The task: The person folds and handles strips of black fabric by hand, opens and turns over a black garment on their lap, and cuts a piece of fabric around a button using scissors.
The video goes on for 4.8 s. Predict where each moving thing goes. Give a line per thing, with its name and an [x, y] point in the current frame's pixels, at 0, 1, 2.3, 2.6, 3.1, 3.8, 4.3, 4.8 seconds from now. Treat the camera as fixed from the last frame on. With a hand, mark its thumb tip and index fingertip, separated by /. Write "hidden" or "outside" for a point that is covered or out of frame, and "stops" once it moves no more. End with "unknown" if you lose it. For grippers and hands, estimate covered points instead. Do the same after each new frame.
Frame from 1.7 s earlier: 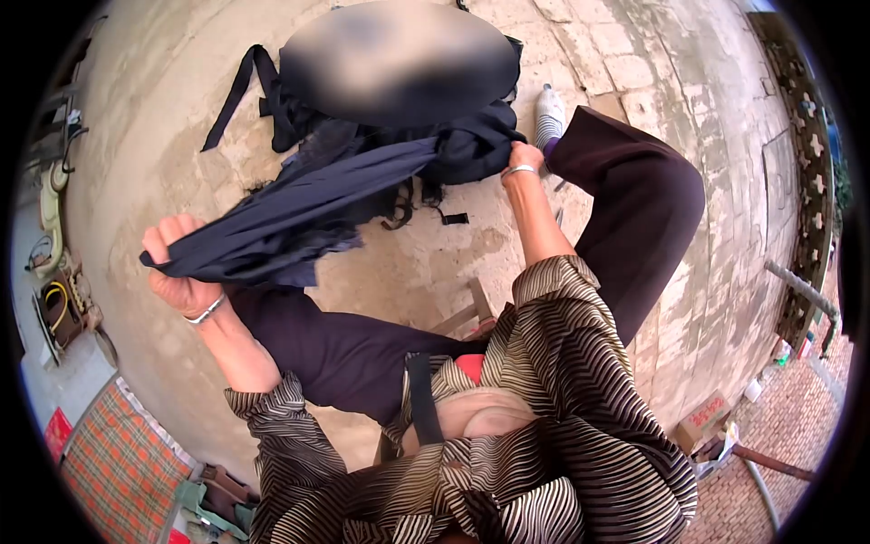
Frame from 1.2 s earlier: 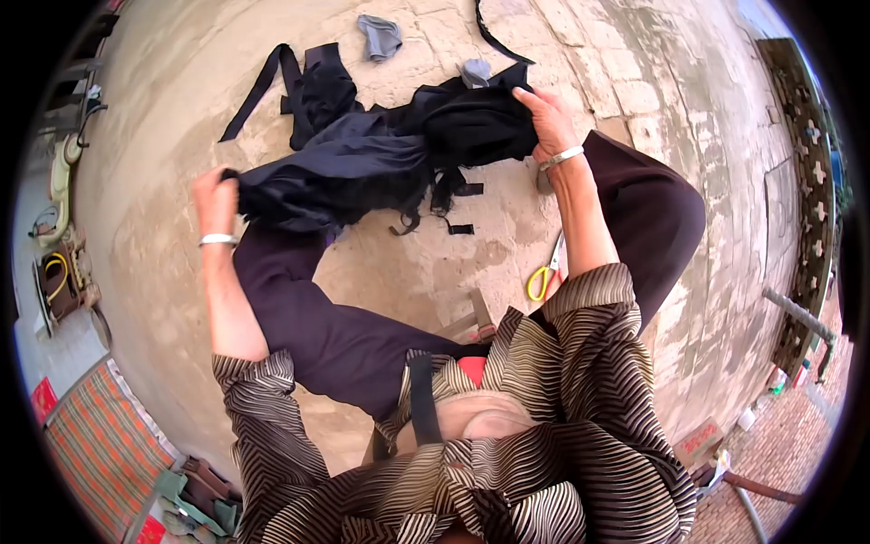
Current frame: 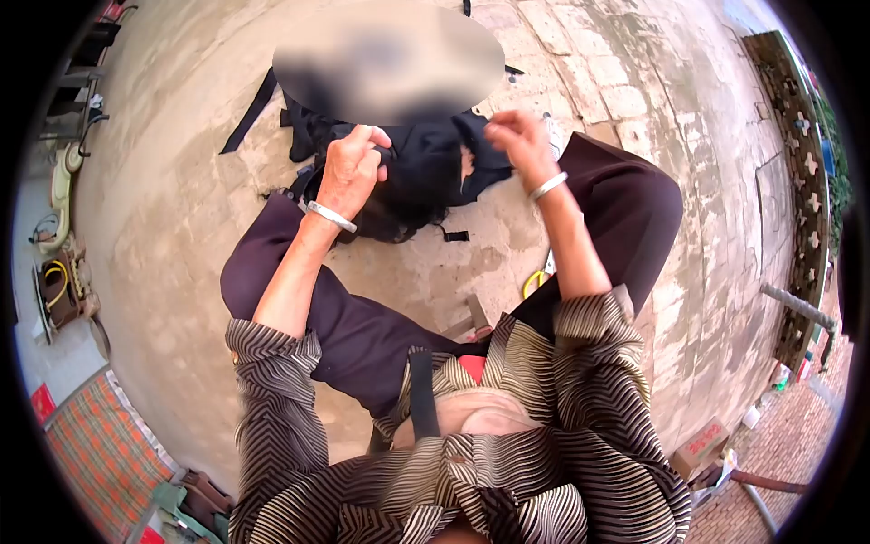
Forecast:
black garment: [408, 170] [373, 174] [390, 166] [389, 167] [378, 171] [375, 164] [382, 171] [391, 177]
left hand: [369, 155]/[385, 147] [250, 161]/[266, 129] [346, 161]/[349, 150] [362, 174]/[360, 159] [308, 151]/[316, 151] [314, 142]/[316, 138] [329, 145]/[327, 134] [358, 174]/[368, 150]
right hand: [486, 130]/[492, 118] [504, 176]/[503, 172] [408, 143]/[398, 140] [411, 135]/[405, 132] [455, 136]/[455, 130] [383, 178]/[385, 162] [406, 161]/[411, 160] [413, 171]/[415, 169]

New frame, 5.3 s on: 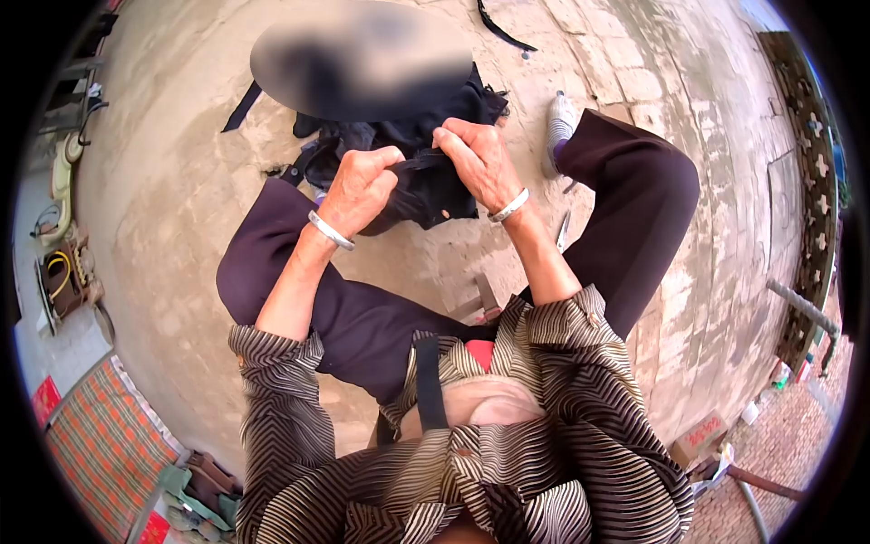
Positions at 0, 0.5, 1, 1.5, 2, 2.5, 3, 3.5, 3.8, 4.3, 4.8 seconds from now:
black garment: [415, 160] [412, 141] [417, 158] [417, 155] [410, 155] [417, 145] [412, 142] [411, 155] [413, 174] [414, 148] [418, 173]
left hand: [388, 175]/[397, 167] [414, 198]/[412, 200] [427, 217]/[425, 223] [402, 187]/[406, 189] [390, 180]/[398, 181] [415, 173]/[406, 169] [409, 174]/[410, 169] [395, 158]/[397, 169] [402, 165]/[403, 174] [396, 163]/[400, 170] [395, 155]/[396, 158]
right hand: [439, 133]/[446, 149] [437, 135]/[457, 160] [439, 144]/[453, 165] [465, 111]/[481, 140] [448, 184]/[454, 169] [449, 168]/[451, 167] [433, 178]/[444, 162] [427, 173]/[441, 162] [427, 161]/[430, 167] [429, 185]/[427, 172] [446, 219]/[448, 218]

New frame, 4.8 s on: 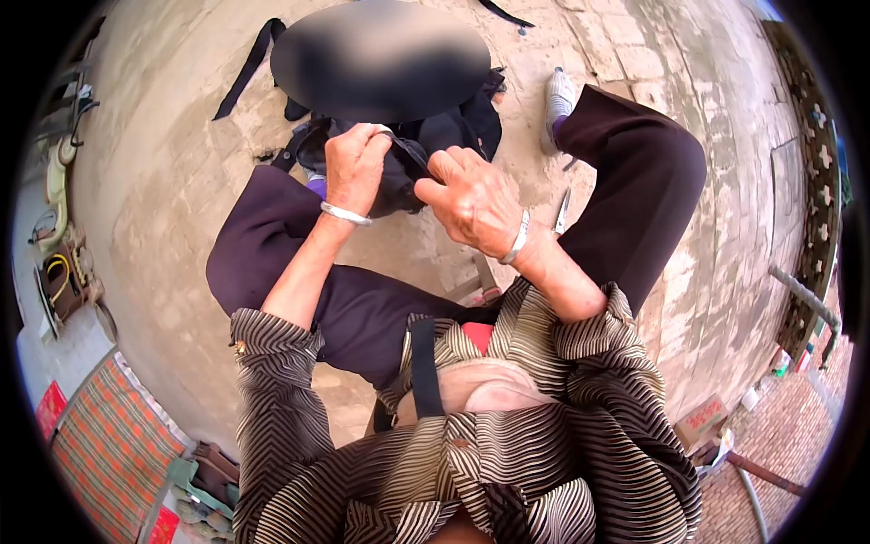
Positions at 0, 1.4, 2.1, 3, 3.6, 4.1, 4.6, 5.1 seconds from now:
black garment: [408, 150] [409, 127] [416, 124] [412, 120] [426, 134] [411, 118] [414, 128] [420, 126]
left hand: [384, 132]/[385, 135] [431, 179]/[427, 182] [401, 168]/[412, 161] [422, 166]/[431, 148] [413, 153]/[418, 143] [432, 167]/[427, 144] [392, 128]/[397, 134] [412, 142]/[419, 149]
right hand: [438, 197]/[440, 196] [460, 146]/[462, 145] [470, 154]/[458, 134] [453, 162]/[450, 154] [457, 153]/[450, 152] [444, 152]/[450, 148] [440, 165]/[462, 168] [460, 154]/[467, 140]

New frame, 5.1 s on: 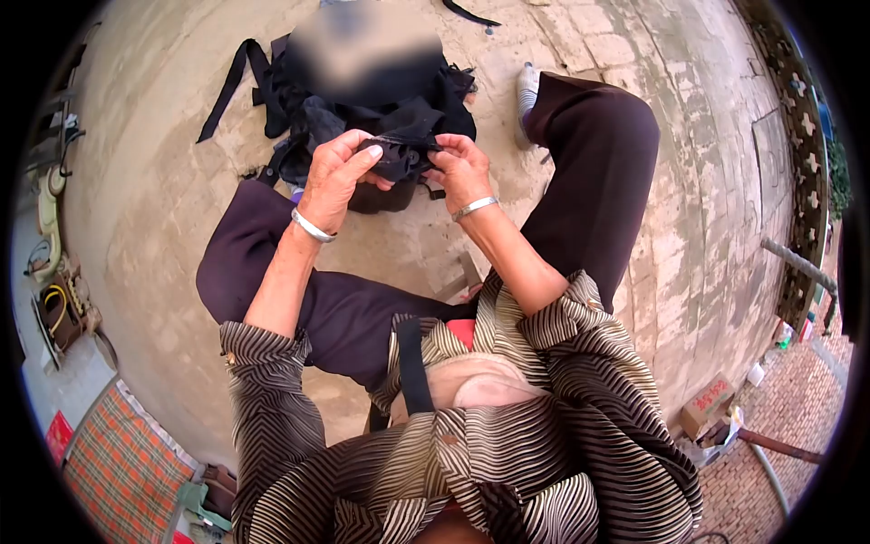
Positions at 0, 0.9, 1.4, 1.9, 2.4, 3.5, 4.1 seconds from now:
left hand: [378, 145]/[386, 151] [373, 145]/[378, 151] [374, 140]/[359, 124] [378, 145]/[389, 122] [377, 149]/[383, 128] [329, 128]/[341, 130] [342, 123]/[364, 153]
right hand: [430, 154]/[436, 139] [447, 125]/[430, 117] [456, 121]/[441, 107] [431, 143]/[430, 132] [432, 119]/[428, 116] [428, 138]/[418, 141] [408, 161]/[398, 157]

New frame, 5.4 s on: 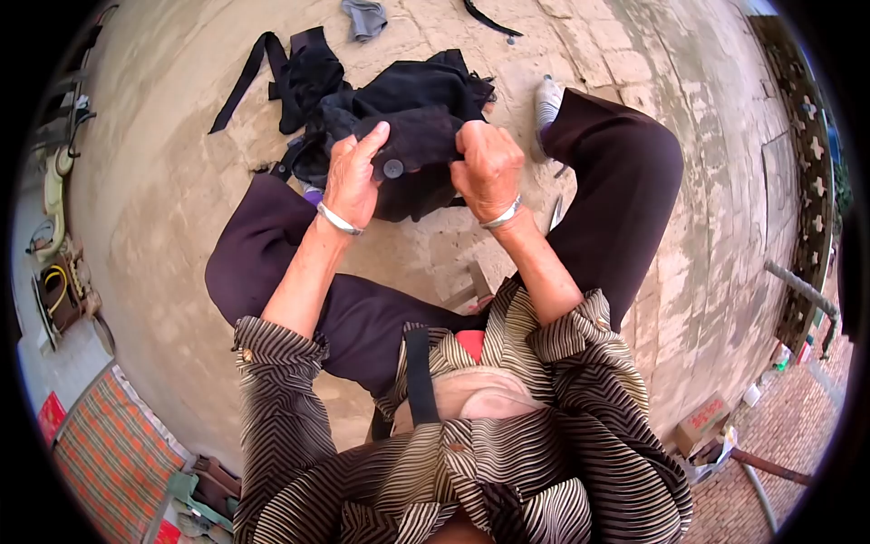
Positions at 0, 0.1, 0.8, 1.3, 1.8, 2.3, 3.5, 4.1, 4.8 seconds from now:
black garment: [408, 136] [409, 136] [429, 132] [449, 137] [456, 91] [455, 88] [411, 130] [381, 130] [406, 111]
scissors with red and yellow handles: [556, 214] [556, 214] [556, 214] [556, 214] hidden hidden [769, 207] [539, 197] [551, 188]
left hand: [390, 134]/[404, 129] [376, 135]/[389, 130] [374, 116]/[381, 138] [408, 134]/[411, 140] [434, 122]/[435, 128] [443, 112]/[441, 109] [426, 127]/[434, 137] [426, 129]/[438, 127] [465, 134]/[478, 136]
right hand: [458, 157]/[463, 149] [458, 157]/[468, 148] [666, 162]/[670, 158] [599, 265]/[597, 267] [551, 116]/[546, 121] [536, 68]/[537, 77] [731, 200]/[744, 176] [522, 216]/[555, 165] [520, 208]/[550, 173]

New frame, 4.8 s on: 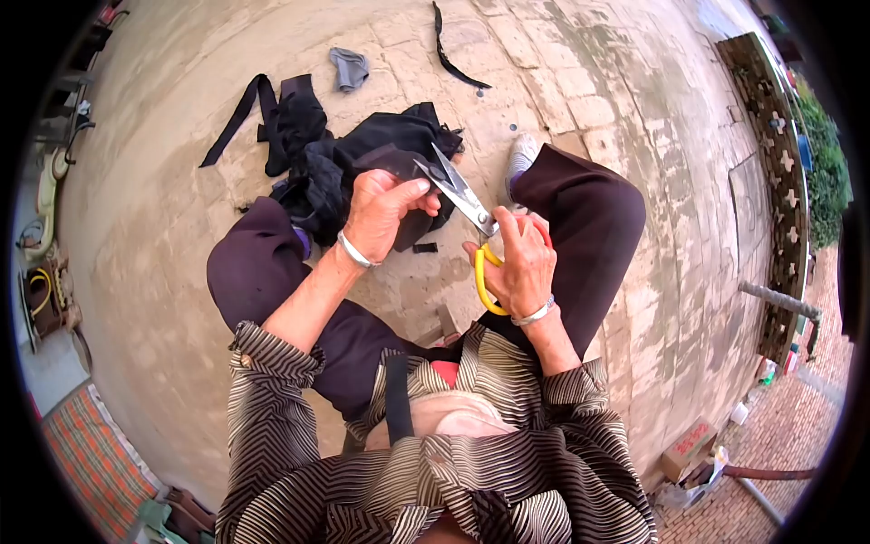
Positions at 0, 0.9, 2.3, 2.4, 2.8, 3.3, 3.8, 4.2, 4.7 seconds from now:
black garment: [374, 163] [387, 163] [389, 181] [392, 181] [387, 179] [375, 181] [370, 190] [369, 193] [370, 200]
scissors with red and yellow handles: [487, 224] [485, 231] [477, 213] [480, 212] [462, 216] [436, 281] [434, 273] [431, 263] [431, 263]
left hand: [422, 183]/[433, 185] [433, 193]/[445, 191] [402, 193]/[413, 191] [399, 191]/[408, 188] [406, 203]/[401, 186] [373, 192]/[364, 183] [380, 203]/[372, 191] [392, 213]/[384, 201] [394, 216]/[385, 200]
right hand: [473, 247]/[498, 215] [469, 252]/[494, 219] [438, 221]/[457, 200] [443, 217]/[461, 198] [431, 221]/[447, 200] [424, 288]/[433, 281] [423, 276]/[424, 282] [418, 264]/[418, 258] [417, 262]/[421, 265]

